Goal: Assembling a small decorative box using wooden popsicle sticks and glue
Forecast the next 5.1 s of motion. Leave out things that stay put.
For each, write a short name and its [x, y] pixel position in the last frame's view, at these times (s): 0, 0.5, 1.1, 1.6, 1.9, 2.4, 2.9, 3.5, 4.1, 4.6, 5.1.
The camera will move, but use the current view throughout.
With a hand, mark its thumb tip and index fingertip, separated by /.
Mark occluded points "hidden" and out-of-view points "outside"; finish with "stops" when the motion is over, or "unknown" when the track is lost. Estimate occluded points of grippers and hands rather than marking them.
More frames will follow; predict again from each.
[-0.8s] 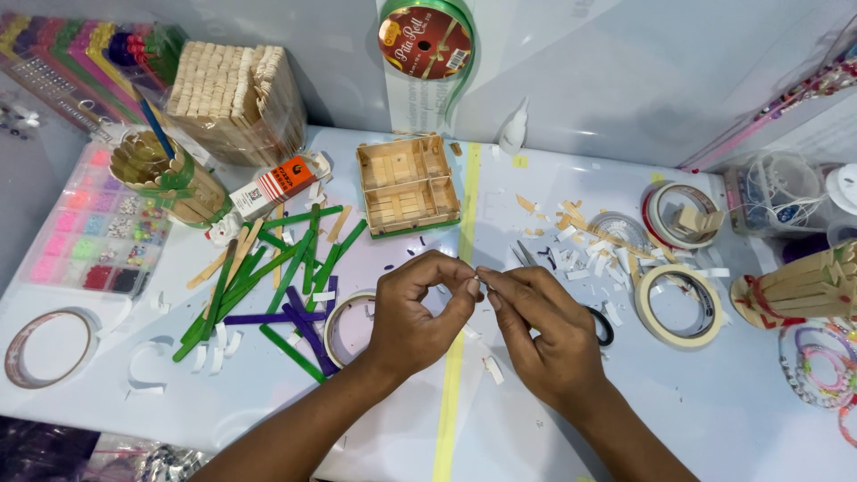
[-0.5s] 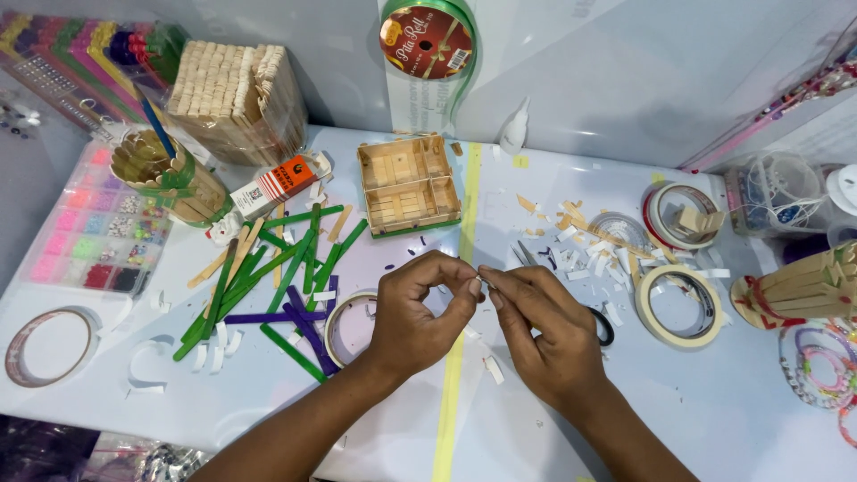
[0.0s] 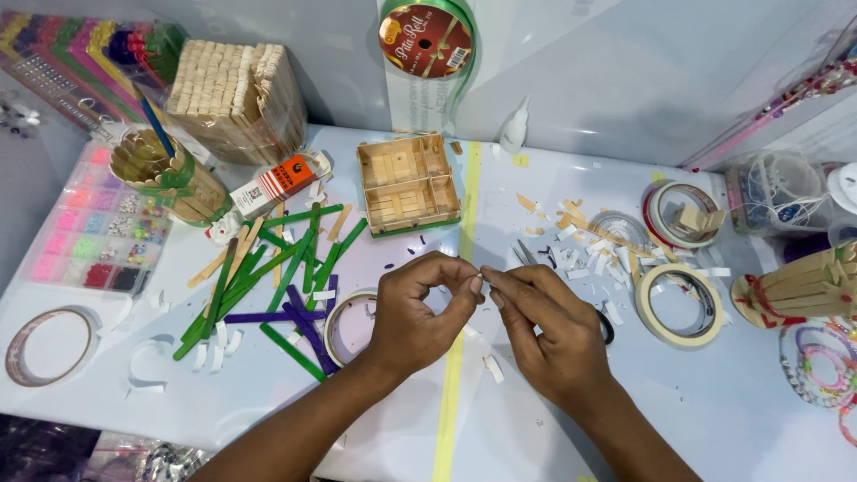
yellow and black utility knife: hidden hidden hidden [519, 289] [526, 292] [533, 297] hidden hidden hidden [524, 311] [519, 339]
tiny purple stick piece: [481, 278] [483, 279] [484, 277] [486, 275] [487, 276] [491, 288] [492, 291] [493, 292] [489, 296] [502, 279] [495, 280]
left hand: [478, 281]/[478, 284] [478, 281]/[478, 286] [481, 280]/[480, 286] [478, 276]/[485, 273] [479, 277]/[489, 262] [483, 285]/[496, 279] [482, 291]/[493, 287] [482, 293]/[493, 289] [482, 289]/[490, 290] [464, 265]/[475, 267] [473, 274]/[488, 278]
right hand: [501, 296]/[487, 268] [501, 294]/[492, 266] [505, 293]/[492, 268] [508, 286]/[490, 270] [507, 285]/[490, 273] [507, 290]/[488, 281] [507, 291]/[489, 287] [511, 292]/[493, 292] [498, 295]/[488, 293] [509, 282]/[493, 281] [502, 286]/[493, 266]

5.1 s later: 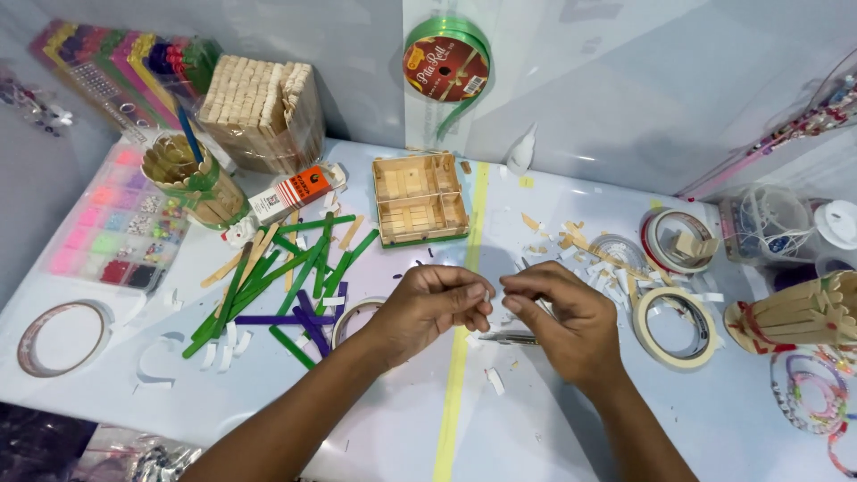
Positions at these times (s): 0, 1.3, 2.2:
small popsicle-stick box: [419, 198] [419, 198] [442, 225]
left hand: [482, 287]/[496, 292] [443, 251]/[446, 227] [443, 230]/[440, 232]
right hand: [510, 299]/[502, 280] [510, 299]/[509, 300] [484, 236]/[489, 232]

